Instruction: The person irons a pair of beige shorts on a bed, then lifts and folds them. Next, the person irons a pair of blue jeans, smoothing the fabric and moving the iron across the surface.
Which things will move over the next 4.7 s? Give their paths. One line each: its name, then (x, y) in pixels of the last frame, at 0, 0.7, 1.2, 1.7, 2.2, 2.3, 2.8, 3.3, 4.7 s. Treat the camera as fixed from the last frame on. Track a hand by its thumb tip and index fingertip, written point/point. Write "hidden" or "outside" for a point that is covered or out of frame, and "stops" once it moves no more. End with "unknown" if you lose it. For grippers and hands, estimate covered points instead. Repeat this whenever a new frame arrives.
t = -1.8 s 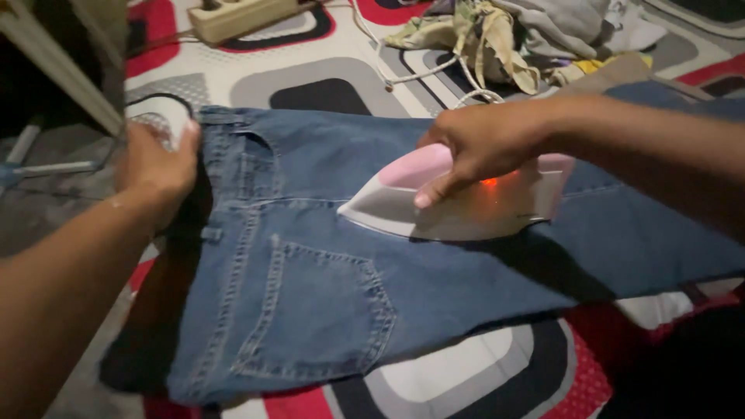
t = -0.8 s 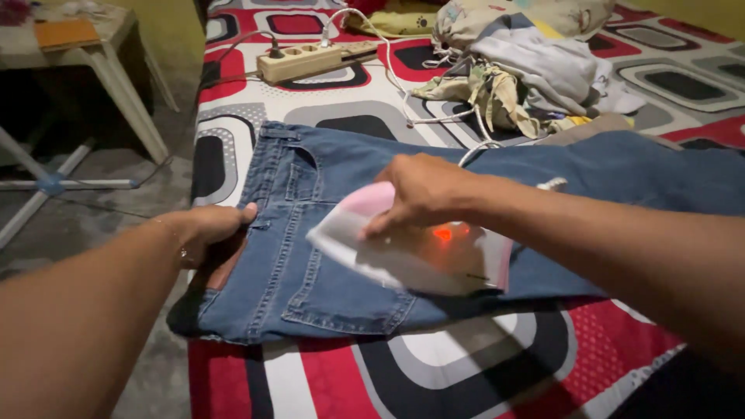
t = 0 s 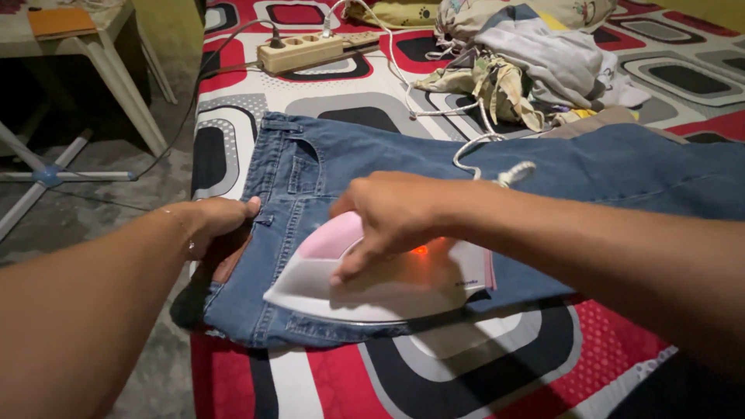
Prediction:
pink and white iron: (387, 274) (451, 208) (448, 210) (448, 208) (447, 210) stops
blue jeans: (390, 186) (397, 240) (401, 245) stops
left hand: (264, 204)/(243, 247) (281, 205)/(251, 215) (319, 229)/(230, 197) (312, 239)/(245, 218) (295, 199)/(267, 174) (291, 171)/(269, 162) (295, 210)/(294, 228) (312, 223)/(307, 233) (307, 225)/(304, 233)
right hand: (342, 281)/(343, 243) (401, 196)/(418, 165) (398, 200)/(422, 169) (397, 199)/(424, 169) (397, 201)/(425, 173) stops

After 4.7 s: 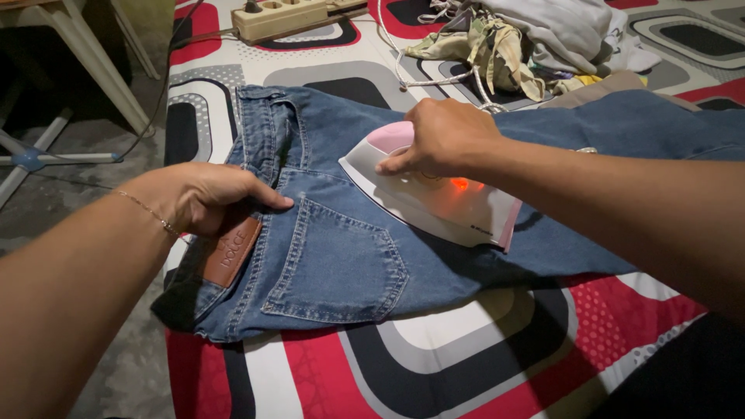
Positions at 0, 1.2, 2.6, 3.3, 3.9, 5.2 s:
pink and white iron: (435, 186) (419, 143) (427, 135) (438, 131) (465, 146) (535, 186)
blue jeans: (390, 226) (387, 211) (397, 188) (406, 206) (410, 210) (452, 199)
left hand: (289, 204)/(287, 213) (234, 160)/(220, 165) (301, 105)/(291, 75) (298, 96)/(284, 101) (296, 99)/(277, 96) (374, 175)/(373, 145)
right hand: (381, 179)/(418, 148) (374, 134)/(391, 102) (384, 136)/(395, 102) (395, 125)/(409, 91) (434, 144)/(437, 113) (494, 169)/(518, 158)

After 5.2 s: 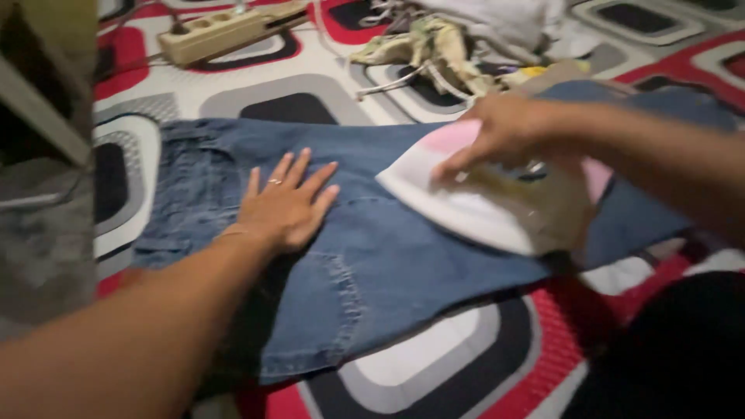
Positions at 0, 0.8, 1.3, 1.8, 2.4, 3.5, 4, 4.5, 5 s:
pink and white iron: (498, 189) (493, 282) (496, 255) (493, 260) (492, 230) (485, 179) (446, 205) (497, 154) (487, 133)
blue jeans: (378, 233) (378, 233) (378, 233) (378, 233) (378, 233) (328, 236) (314, 245) (348, 241) (352, 231)
left hand: (337, 194)/(334, 163) (283, 242)/(258, 200) (284, 246)/(258, 203) (285, 244)/(258, 202) (282, 241)/(255, 200) (88, 181)/(23, 186) (222, 193)/(196, 164) (297, 146)/(285, 139) (239, 147)/(204, 140)
right hand: (455, 176)/(479, 161) (465, 299)/(448, 239) (446, 266)/(447, 211) (440, 272)/(445, 217) (438, 227)/(449, 176) (419, 155)/(468, 138) (385, 182)/(429, 158) (448, 128)/(495, 109) (432, 105)/(468, 87)

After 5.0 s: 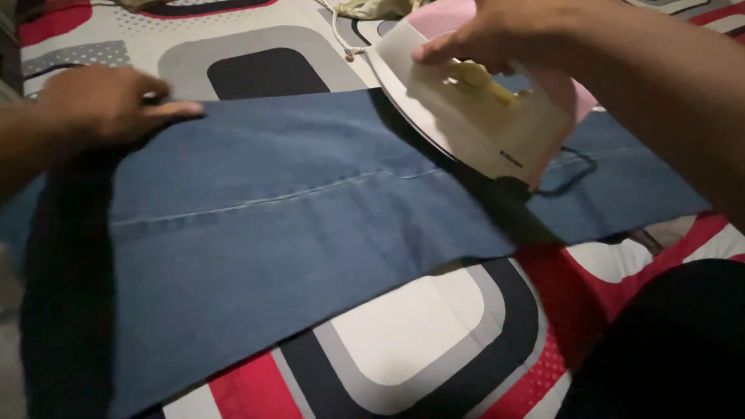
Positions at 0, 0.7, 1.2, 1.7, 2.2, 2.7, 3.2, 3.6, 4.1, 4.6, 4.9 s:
pink and white iron: (483, 99) (422, 148) (435, 156) (412, 213) (386, 239) (343, 229) (419, 177) (379, 164) (425, 124) (391, 172) (385, 109)
blue jeans: (332, 209) (286, 221) (269, 261) (258, 248) stops
left hand: (200, 113)/(160, 105) (294, 270)/(272, 210) (217, 321)/(246, 304) (216, 229)/(206, 193) (179, 235)/(168, 189) (171, 224)/(160, 182) (175, 219)/(157, 183) (219, 196)/(196, 152) (223, 206)/(200, 162) (221, 202)/(198, 159) (217, 202)/(196, 160)
right hand: (422, 65)/(463, 45) (370, 135)/(396, 99) (365, 145)/(390, 79) (343, 215)/(357, 167) (321, 250)/(330, 188) (280, 256)/(290, 191) (346, 161)/(379, 119) (320, 157)/(349, 114) (369, 111)/(418, 86) (345, 168)/(355, 125) (329, 104)/(347, 74)

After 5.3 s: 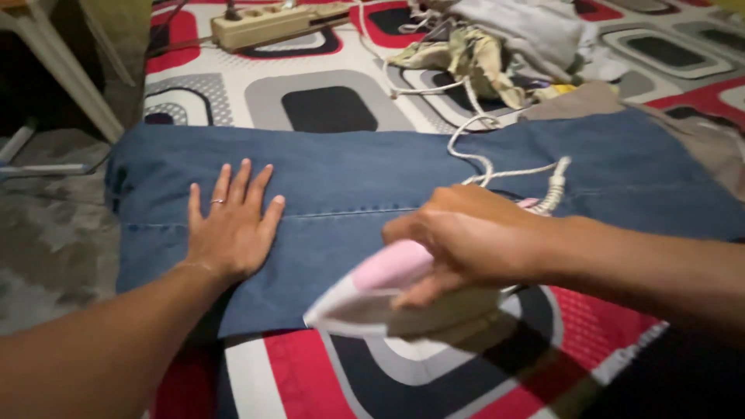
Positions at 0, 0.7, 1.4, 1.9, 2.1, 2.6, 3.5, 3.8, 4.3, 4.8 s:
pink and white iron: (413, 287) (431, 246) (433, 233) (435, 187) (424, 159) (408, 176) (425, 230) (419, 228) (460, 199) (456, 234)
left hand: (281, 202)/(265, 166) (294, 229)/(264, 188) (285, 226)/(268, 188) (291, 227)/(275, 186) (293, 226)/(276, 186) (291, 221)/(274, 181) (294, 231)/(277, 191) (288, 229)/(271, 190) (285, 224)/(268, 185) (291, 229)/(275, 188)
right hand: (410, 301)/(408, 256) (391, 253)/(389, 197) (383, 232)/(396, 194) (385, 175)/(406, 142) (375, 145)/(412, 120) (368, 131)/(394, 141) (387, 170)/(411, 171) (375, 168)/(401, 153) (416, 147)/(434, 141) (412, 178)/(421, 178)

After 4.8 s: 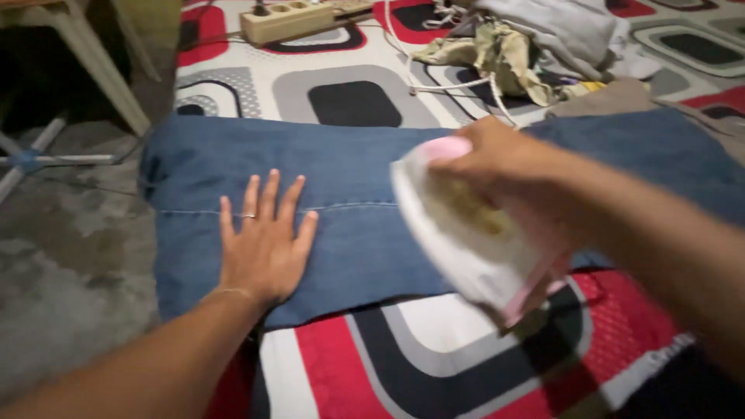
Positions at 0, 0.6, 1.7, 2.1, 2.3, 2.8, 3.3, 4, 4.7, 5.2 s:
pink and white iron: (480, 227) (472, 222) (490, 226) (555, 194) (556, 179) (498, 227) (489, 235) (456, 197) (540, 198) (594, 202)
blue jeans: (378, 209) (378, 209) (378, 209) (404, 212) (395, 215) (360, 241) (387, 246) stops
left hand: (313, 218)/(297, 178) (310, 216)/(294, 178) (306, 215)/(288, 175) (402, 294)/(416, 245) (366, 255)/(377, 235) (225, 283)/(223, 278) (339, 199)/(328, 167) (324, 207)/(314, 173) (326, 201)/(316, 172) (340, 153)/(327, 153)
right hand: (436, 168)/(445, 170) (422, 175)/(433, 153) (443, 178)/(452, 156) (509, 135)/(520, 116) (508, 116)/(522, 100) (441, 179)/(448, 158) (433, 186)/(452, 166) (402, 167)/(418, 127) (484, 169)/(494, 143) (538, 173)/(551, 148)

